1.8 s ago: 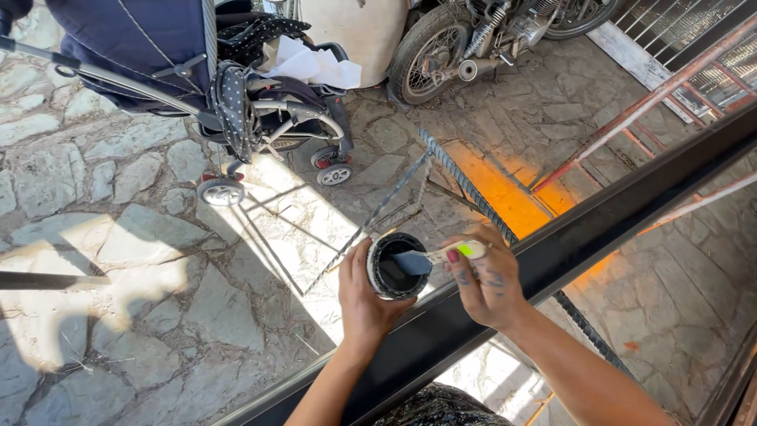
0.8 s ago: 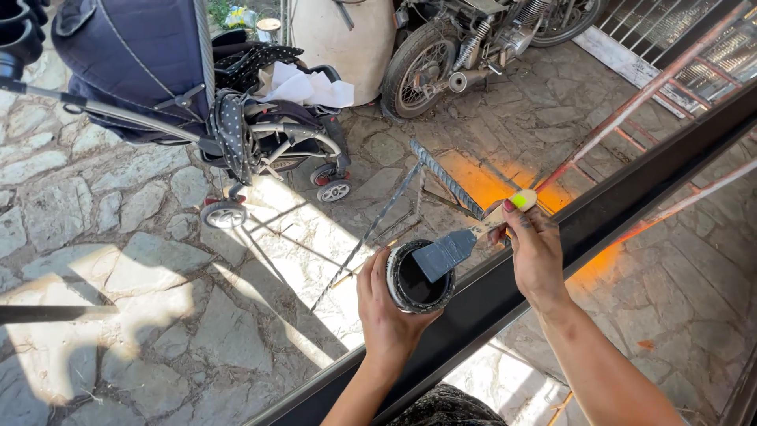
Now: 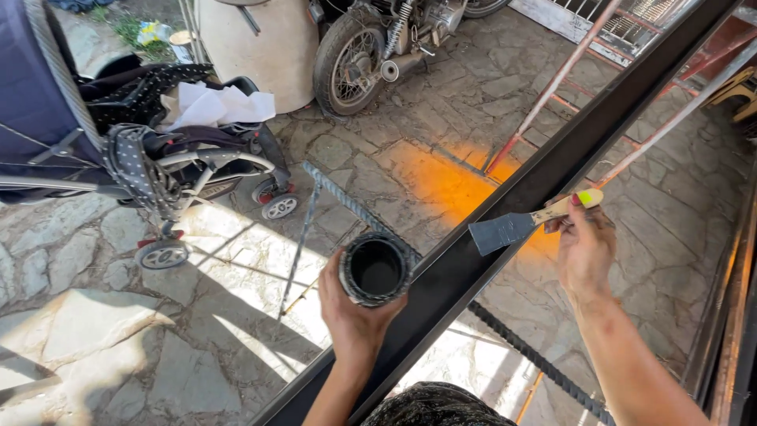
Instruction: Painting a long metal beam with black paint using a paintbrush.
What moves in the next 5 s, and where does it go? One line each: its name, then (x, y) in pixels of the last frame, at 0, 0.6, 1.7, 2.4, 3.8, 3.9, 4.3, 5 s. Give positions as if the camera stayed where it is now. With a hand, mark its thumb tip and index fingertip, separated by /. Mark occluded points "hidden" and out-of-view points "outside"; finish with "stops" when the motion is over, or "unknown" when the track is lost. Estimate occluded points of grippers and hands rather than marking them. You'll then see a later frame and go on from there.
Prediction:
jar of black paint: (375, 270) (326, 259) (335, 261) stops
wooden-handled paintbrush: (535, 218) (546, 199) (519, 206) (511, 219) (547, 194) (503, 236) (553, 191) (555, 169)
left hand: (403, 290)/(340, 250) (360, 268)/(296, 248) (366, 272)/(305, 248) (366, 271)/(306, 248) stops
right hand: (572, 199)/(565, 205) (566, 186)/(555, 193) (530, 197)/(525, 194) (528, 206)/(522, 209) (565, 182)/(559, 184) (520, 224)/(511, 222) (569, 179)/(562, 182) (571, 152)/(566, 158)

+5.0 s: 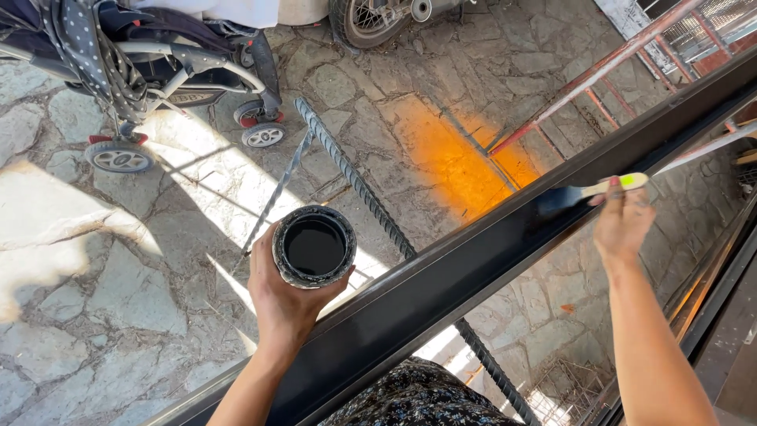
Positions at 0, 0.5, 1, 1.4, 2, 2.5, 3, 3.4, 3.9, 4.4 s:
jar of black paint: (313, 247) (313, 249) (313, 249) (314, 248) (313, 249) (314, 248) (315, 249) (315, 248) (332, 251) (336, 252)
wooden-handled paintbrush: (589, 191) (571, 192) (539, 221) (590, 182) (489, 271) (639, 170) (553, 228) (628, 177) (644, 172) (366, 249)
left hand: (344, 270)/(280, 223) (346, 271)/(276, 222) (347, 269)/(279, 223) (348, 269)/(279, 224) (346, 270)/(279, 224) (349, 270)/(279, 224) (348, 271)/(280, 225) (350, 270)/(280, 225) (358, 282)/(302, 226) (356, 286)/(299, 224)
right hand: (616, 177)/(606, 181) (592, 183)/(582, 188) (548, 223)/(539, 231) (612, 171)/(593, 187) (496, 280)/(490, 266) (656, 169)/(638, 182) (579, 219)/(566, 217) (650, 175)/(635, 188) (690, 185)/(638, 188) (393, 246)/(374, 239)

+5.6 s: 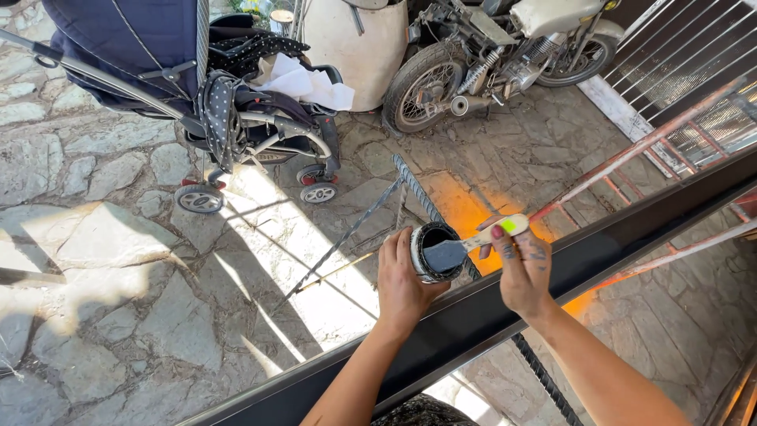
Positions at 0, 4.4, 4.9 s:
wooden-handled paintbrush: (473, 243) (634, 231) (635, 225)
right hand: (497, 231)/(481, 235) (641, 234)/(636, 225) (651, 222)/(641, 223)

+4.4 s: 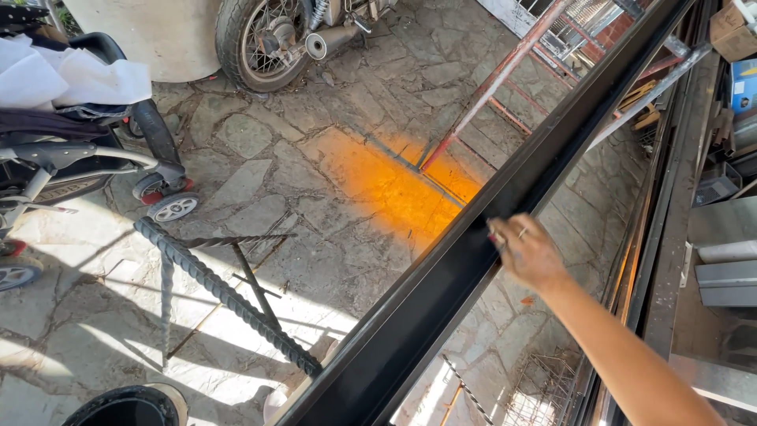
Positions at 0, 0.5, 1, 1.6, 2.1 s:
wooden-handled paintbrush: (493, 234) (494, 225) (582, 187) outside outside
right hand: (501, 238)/(494, 225) (509, 220)/(500, 219) (621, 189)/(595, 181) outside outside

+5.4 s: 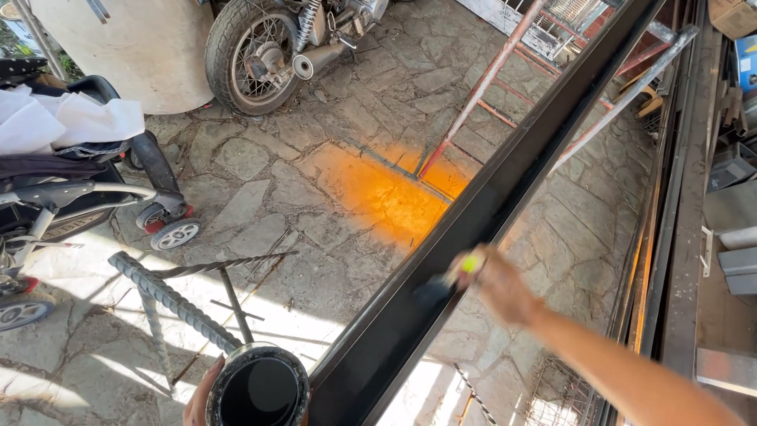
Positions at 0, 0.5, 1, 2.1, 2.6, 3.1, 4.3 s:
wooden-handled paintbrush: (450, 278) (568, 143) outside outside hidden outside outside
right hand: (473, 271)/(456, 269) (584, 150)/(577, 142) outside outside unknown

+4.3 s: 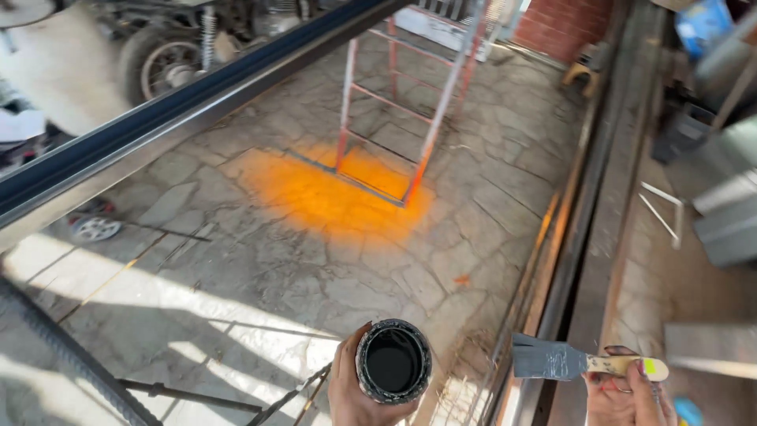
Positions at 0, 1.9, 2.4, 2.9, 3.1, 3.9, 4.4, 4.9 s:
jar of black paint: (393, 361) (12, 127) outside (2, 44) (21, 52) (29, 59) (39, 66) (45, 69)
wooden-handled paintbrush: (588, 363) hidden hidden outside outside (21, 11) (37, 10) (55, 22)
left hand: (416, 389)/(365, 325) (61, 109)/outside outside (32, 59)/outside (47, 64)/outside (55, 70)/outside (67, 83)/(4, 50) (71, 87)/(15, 54)

